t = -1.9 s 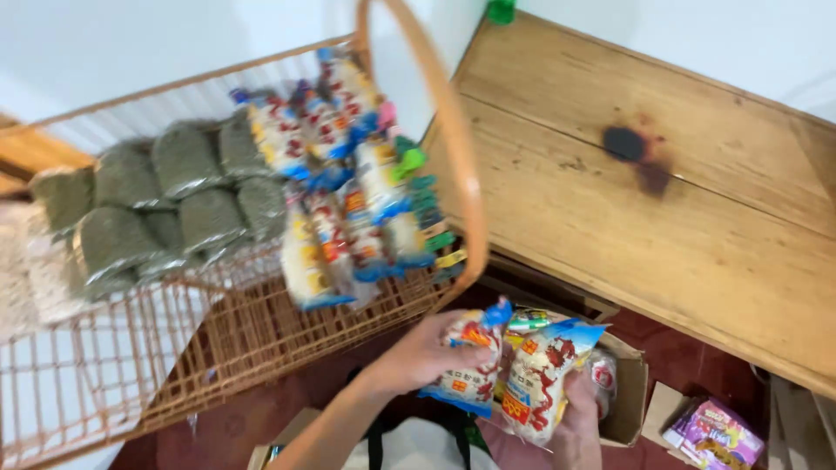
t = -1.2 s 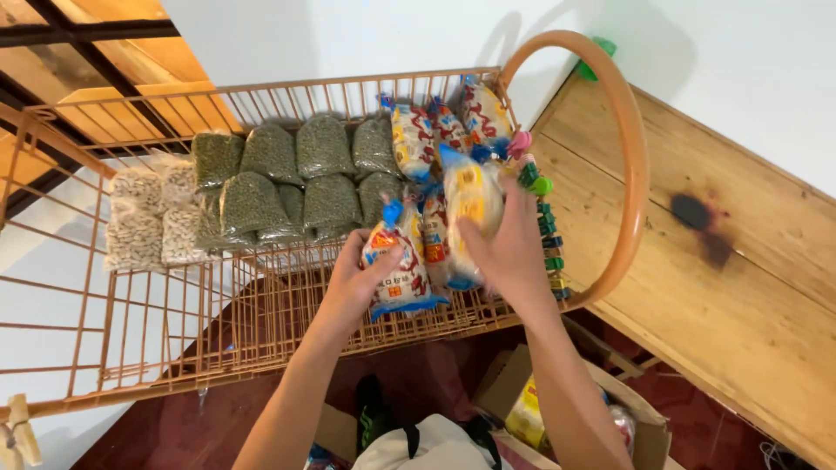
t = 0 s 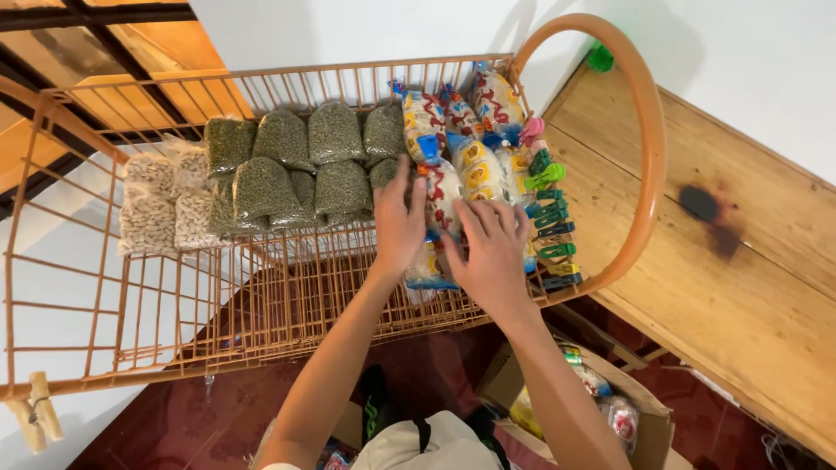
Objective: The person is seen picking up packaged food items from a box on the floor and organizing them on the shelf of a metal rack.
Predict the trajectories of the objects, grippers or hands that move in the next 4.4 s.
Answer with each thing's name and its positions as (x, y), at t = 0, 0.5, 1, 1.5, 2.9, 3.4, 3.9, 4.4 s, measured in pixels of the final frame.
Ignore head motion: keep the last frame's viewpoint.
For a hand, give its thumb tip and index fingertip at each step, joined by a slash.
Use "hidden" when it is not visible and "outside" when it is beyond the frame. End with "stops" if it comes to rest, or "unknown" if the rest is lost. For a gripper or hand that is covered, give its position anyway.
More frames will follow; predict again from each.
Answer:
blue-edged vermicelli packet: (439, 196) (440, 179) (489, 212) stops
blue-edged vermicelli packet: (482, 178) (483, 169) (535, 207) stops
yellow noodle packet: (530, 415) (530, 415) (530, 415) (530, 415) (530, 415) (520, 393) (547, 399) (559, 414)
left hand: (422, 180)/(404, 158) (432, 188)/(418, 160) (404, 188)/(392, 159) (462, 271)/(465, 261) (533, 389)/(536, 376) (518, 384)/(513, 372) (529, 384)/(521, 367) (556, 403)/(549, 385)
right hand: (446, 238)/(457, 204) (443, 224)/(454, 186) (440, 232)/(459, 183) (539, 297)/(538, 286) (525, 402)/(531, 402) (538, 395)/(541, 394) (560, 419)/(560, 419) (574, 444)/(572, 446)

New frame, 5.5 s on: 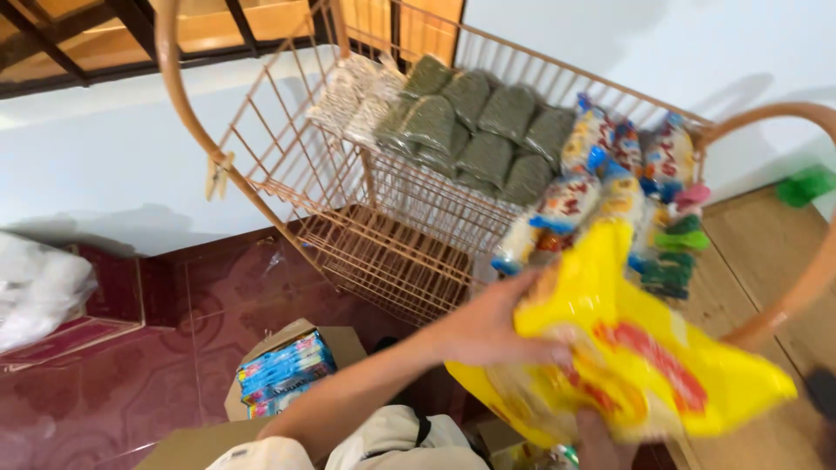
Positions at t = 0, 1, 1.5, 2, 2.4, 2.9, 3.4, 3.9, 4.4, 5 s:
yellow noodle packet: (607, 359) (362, 134) (364, 113) (360, 149) (357, 136) (356, 135) (370, 138) (372, 135) (410, 156) hidden
left hand: (558, 358)/(557, 281) (356, 81)/(347, 72) (368, 58)/(365, 25) (346, 98)/(346, 64) (353, 156)/(330, 96) (340, 137)/(326, 100) (350, 147)/(327, 105) (354, 147)/(335, 103) (564, 357)/(575, 350) outside

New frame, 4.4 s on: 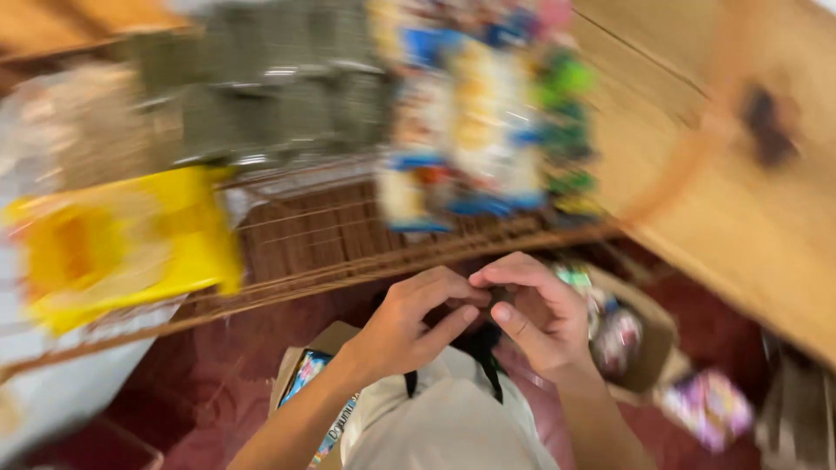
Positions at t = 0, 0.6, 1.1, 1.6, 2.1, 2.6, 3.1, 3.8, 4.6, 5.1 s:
clear plastic outer bag: (617, 339) (617, 339) (617, 339) (617, 339) (611, 353) (636, 342) (674, 323) (666, 311) (694, 318) (691, 335)
strip of red-logo noodle packs: (617, 339) (617, 339) (617, 339) (617, 339) (611, 353) (636, 342) (670, 322) (665, 310) (686, 311) (691, 338)
left hand: (470, 309)/(476, 294) (607, 355)/(608, 347) (555, 349)/(551, 345) (531, 338)/(528, 335) (531, 339)/(527, 337) (534, 338)/(531, 335) (542, 324)/(533, 323) (557, 264)/(578, 271) (573, 242)/(579, 237) (653, 245)/(633, 254)
right hand: (498, 306)/(496, 272) (602, 384)/(601, 369) (569, 363)/(568, 359) (608, 364)/(599, 354) (596, 356)/(593, 355) (615, 350)/(610, 353) (642, 351)/(645, 358) (659, 394)/(717, 360) (731, 389)/(729, 365) (651, 376)/(688, 339)

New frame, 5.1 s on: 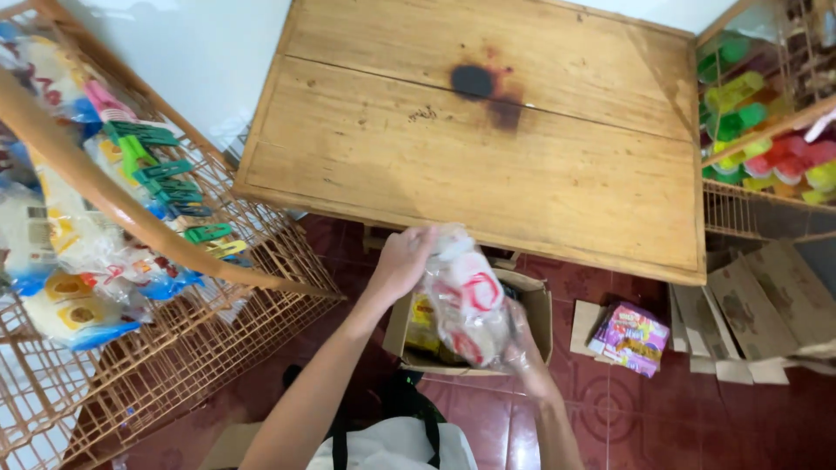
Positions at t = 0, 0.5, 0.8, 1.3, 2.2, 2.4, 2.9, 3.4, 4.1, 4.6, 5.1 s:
clear plastic outer bag: (468, 300) (524, 325) (522, 318) (506, 308) (474, 303) (460, 300) (415, 320) (407, 310) (399, 344) (230, 329) outside
strip of red-logo noodle packs: (468, 303) (521, 328) (522, 324) (508, 312) (478, 309) (465, 304) (417, 322) (401, 312) (392, 346) (209, 348) outside
left hand: (425, 227)/(425, 239) (473, 271)/(464, 261) (473, 264)/(455, 255) (451, 244)/(434, 243) (433, 243)/(416, 214) (393, 243)/(388, 223) (345, 258)/(399, 251) (332, 269)/(395, 245) (332, 283)/(404, 241) (275, 306)/(281, 248) (60, 315)/outside
right hand: (478, 347)/(504, 300) (531, 340)/(514, 322) (529, 350)/(507, 315) (528, 340)/(506, 313) (537, 311)/(513, 288) (540, 300)/(508, 287) (494, 368)/(483, 329) (486, 320)/(497, 296) (497, 353)/(508, 295) (395, 334)/(395, 265) (229, 288)/(222, 238)

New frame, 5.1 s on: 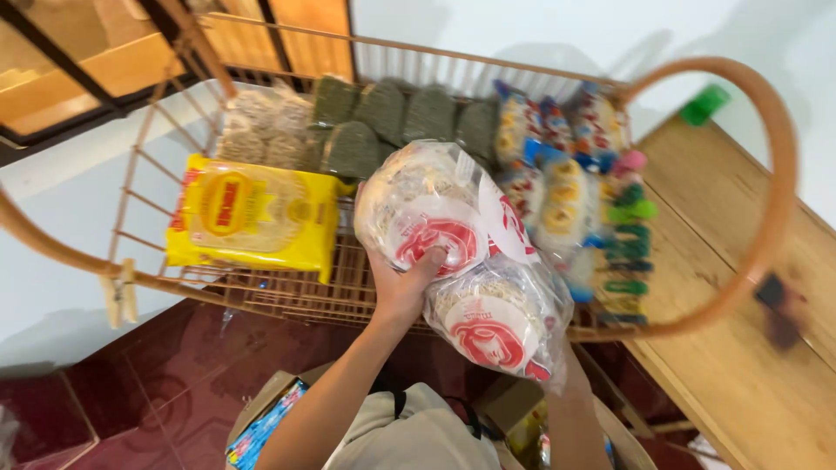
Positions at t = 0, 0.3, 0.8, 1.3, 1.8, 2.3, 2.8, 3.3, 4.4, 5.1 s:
clear plastic outer bag: (464, 261) (407, 216) (335, 171) (357, 196) (345, 178) (302, 147) (343, 152) (253, 101) (132, 111) (132, 111)
strip of red-logo noodle packs: (461, 265) (424, 232) (368, 215) (378, 232) (378, 222) (459, 241) (462, 221) (480, 233) (532, 223) (489, 226)
left hand: (440, 251)/(389, 203) (417, 241)/(317, 200) (339, 204)/(248, 186) (355, 202)/(292, 143) (320, 187)/(268, 154) (244, 160)/(237, 134) (276, 189)/(342, 150) (240, 137)/(227, 118) (397, 211)/(391, 149) (438, 255)/(438, 239)
right hand: (564, 322)/(551, 268) (502, 279)/(509, 239) (452, 264)/(475, 218) (450, 297)/(456, 238) (447, 285)/(460, 224) (548, 269)/(540, 250) (545, 250)/(514, 219) (602, 257)/(576, 222) (636, 185)/(614, 142) (555, 178)/(534, 143)

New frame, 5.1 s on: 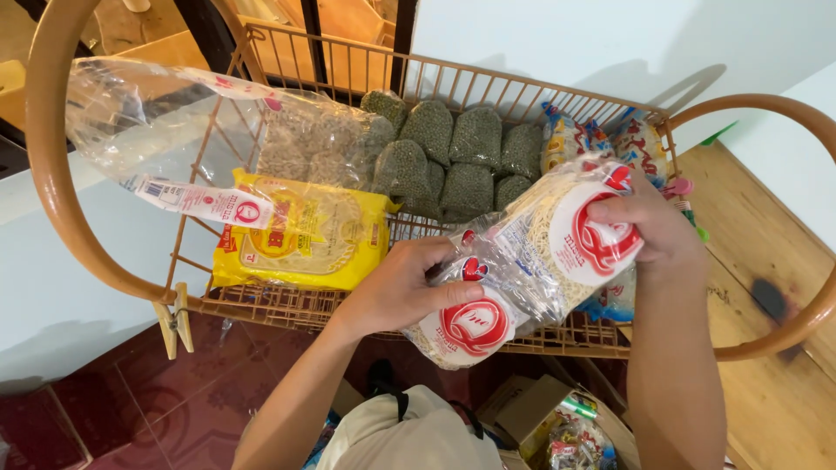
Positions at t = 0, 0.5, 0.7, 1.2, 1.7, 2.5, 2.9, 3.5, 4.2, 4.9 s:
strip of red-logo noodle packs: (525, 261) (495, 253) (487, 203) (515, 147) (449, 224) (593, 168) (499, 252) (464, 262) (478, 263) (468, 233)
left hand: (478, 295)/(472, 274) (465, 229)/(484, 205) (466, 110)/(489, 123) outside/(545, 7) (437, 170)/(447, 160) (437, 230)/(413, 190) (393, 226)/(449, 221) (384, 203)/(417, 189) (422, 279)/(476, 260) (454, 266)/(427, 212)
right hand: (595, 213)/(567, 173) (597, 158)/(519, 163) (580, 178)/(522, 168) (447, 266)/(440, 219) (549, 204)/(466, 181) (620, 201)/(610, 140) (553, 320)/(535, 246) (508, 348)/(490, 274) (503, 306)/(505, 237) (493, 285)/(497, 200)

